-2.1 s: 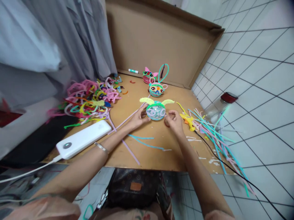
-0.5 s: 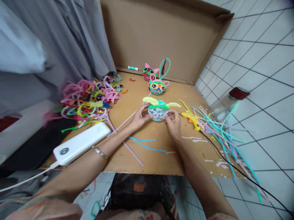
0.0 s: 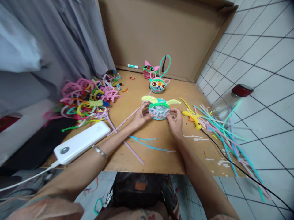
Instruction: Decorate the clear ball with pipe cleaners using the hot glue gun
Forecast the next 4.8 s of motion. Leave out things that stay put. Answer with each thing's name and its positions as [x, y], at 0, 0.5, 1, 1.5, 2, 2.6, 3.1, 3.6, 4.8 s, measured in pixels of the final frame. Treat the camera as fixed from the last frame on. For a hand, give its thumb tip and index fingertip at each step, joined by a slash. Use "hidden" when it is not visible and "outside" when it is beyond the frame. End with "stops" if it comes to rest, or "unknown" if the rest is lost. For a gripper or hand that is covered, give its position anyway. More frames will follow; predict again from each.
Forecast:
clear ball decorated with green trim and yellow ears: [159, 111] [158, 110] [158, 109] [158, 109] [158, 108] [157, 108] [157, 109] [155, 108] [147, 99]
blue pipe cleaner: [144, 139] [144, 139] [144, 139] [144, 139] [144, 139] [144, 139] [145, 134] [155, 112] [139, 76]
left hand: [155, 115]/[151, 104] [155, 115]/[151, 104] [155, 115]/[152, 103] [155, 115]/[150, 101] [154, 114]/[149, 100] [151, 115]/[148, 102] [145, 112]/[142, 116] [148, 112]/[146, 120] [146, 108]/[146, 109]

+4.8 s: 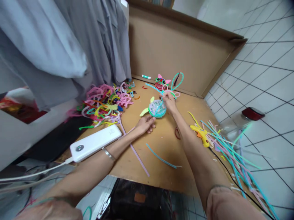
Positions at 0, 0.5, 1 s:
clear ball decorated with green trim and yellow ears: [157, 109] [166, 117] [166, 117]
blue pipe cleaner: [155, 88] [170, 108] [174, 114]
left hand: [157, 117]/[155, 117] [164, 120]/[159, 116] [166, 123]/[159, 113]
right hand: [162, 96]/[164, 97] [178, 119]/[179, 121] [178, 123]/[179, 125]

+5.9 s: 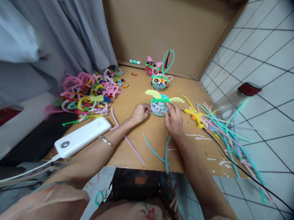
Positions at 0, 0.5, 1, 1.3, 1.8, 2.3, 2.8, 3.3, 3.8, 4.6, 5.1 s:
blue pipe cleaner: [167, 153] [167, 153] [166, 155] [152, 138] [155, 118] [162, 108] [164, 125] [161, 118] [161, 116] [159, 103] [159, 101]
left hand: [147, 112]/[151, 113] [144, 108]/[147, 106] [154, 112]/[155, 112] [160, 114]/[156, 121] [162, 118]/[157, 121] [161, 116]/[157, 116] [168, 133]/[164, 134] [162, 115]/[159, 122] [161, 117]/[156, 119] [152, 104]/[150, 108] [151, 104]/[149, 107]
right hand: [166, 112]/[165, 103] [176, 111]/[172, 108] [173, 140]/[167, 139] [166, 128]/[165, 131] [169, 112]/[169, 115] [175, 110]/[173, 111] [171, 112]/[170, 115] [162, 119]/[161, 121] [165, 116]/[163, 117] [176, 109]/[171, 109] [174, 108]/[170, 107]

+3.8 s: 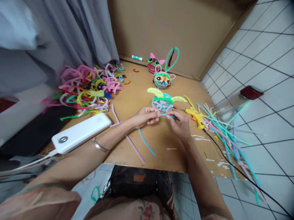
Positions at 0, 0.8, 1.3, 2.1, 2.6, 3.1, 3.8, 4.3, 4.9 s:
blue pipe cleaner: [165, 115] [163, 102] [162, 99] [162, 100] [164, 101] [166, 102] [165, 101] [163, 107] [165, 106]
left hand: [163, 116]/[158, 118] [155, 103]/[152, 106] [153, 102]/[151, 105] [151, 101]/[152, 102] [152, 102]/[151, 102] [153, 102]/[151, 103] [151, 101]/[151, 103] [153, 106]/[154, 107] [155, 107]/[156, 110]
right hand: [167, 115]/[165, 116] [178, 109]/[173, 108] [176, 107]/[172, 106] [177, 107]/[173, 106] [178, 108]/[175, 105] [176, 108]/[173, 104] [178, 106]/[174, 104] [173, 112]/[168, 110] [182, 109]/[176, 109]

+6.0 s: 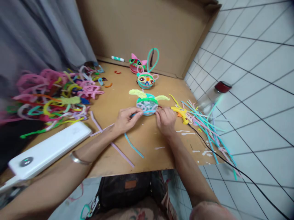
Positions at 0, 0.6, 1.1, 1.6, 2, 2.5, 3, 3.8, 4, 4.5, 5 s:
blue pipe cleaner: [148, 112] [151, 106] [151, 102] [150, 102] [149, 103] [149, 103] [149, 104] [148, 102] [148, 102] [148, 103] [144, 100]
left hand: [143, 114]/[143, 116] [137, 107]/[137, 109] [135, 105]/[136, 106] [136, 105]/[137, 105] [136, 105]/[136, 105] [135, 104]/[135, 105] [136, 105]/[136, 107] [138, 106]/[139, 107] [139, 107]/[139, 108] [141, 109]/[141, 111] [145, 109]/[141, 112]
right hand: [157, 112]/[155, 113] [167, 109]/[163, 110] [166, 109]/[164, 110] [164, 108]/[163, 110] [164, 108]/[161, 110] [164, 108]/[161, 110] [164, 109]/[162, 111] [162, 108]/[161, 110] [161, 109]/[160, 111] [152, 114]/[153, 115] [147, 116]/[151, 115]

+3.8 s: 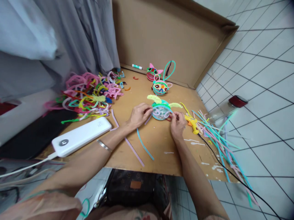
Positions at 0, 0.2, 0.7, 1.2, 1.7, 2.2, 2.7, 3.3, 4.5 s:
blue pipe cleaner: [162, 107] [162, 107] [162, 108] [159, 105] [161, 106] [162, 108] [159, 112] [156, 119] [159, 111]
left hand: [153, 110]/[152, 111] [153, 111]/[153, 111] [155, 113]/[155, 114] [160, 113]/[155, 115] [161, 117]/[156, 118] [162, 119]/[158, 120] [165, 125]/[160, 126] [166, 129]/[159, 132] [165, 125]/[161, 124]
right hand: [174, 114]/[172, 116] [173, 115]/[171, 117] [165, 119]/[165, 119] [161, 119]/[163, 120] [160, 120]/[161, 121] [160, 119]/[160, 122] [159, 123]/[160, 127] [158, 128]/[161, 131] [159, 124]/[163, 128]

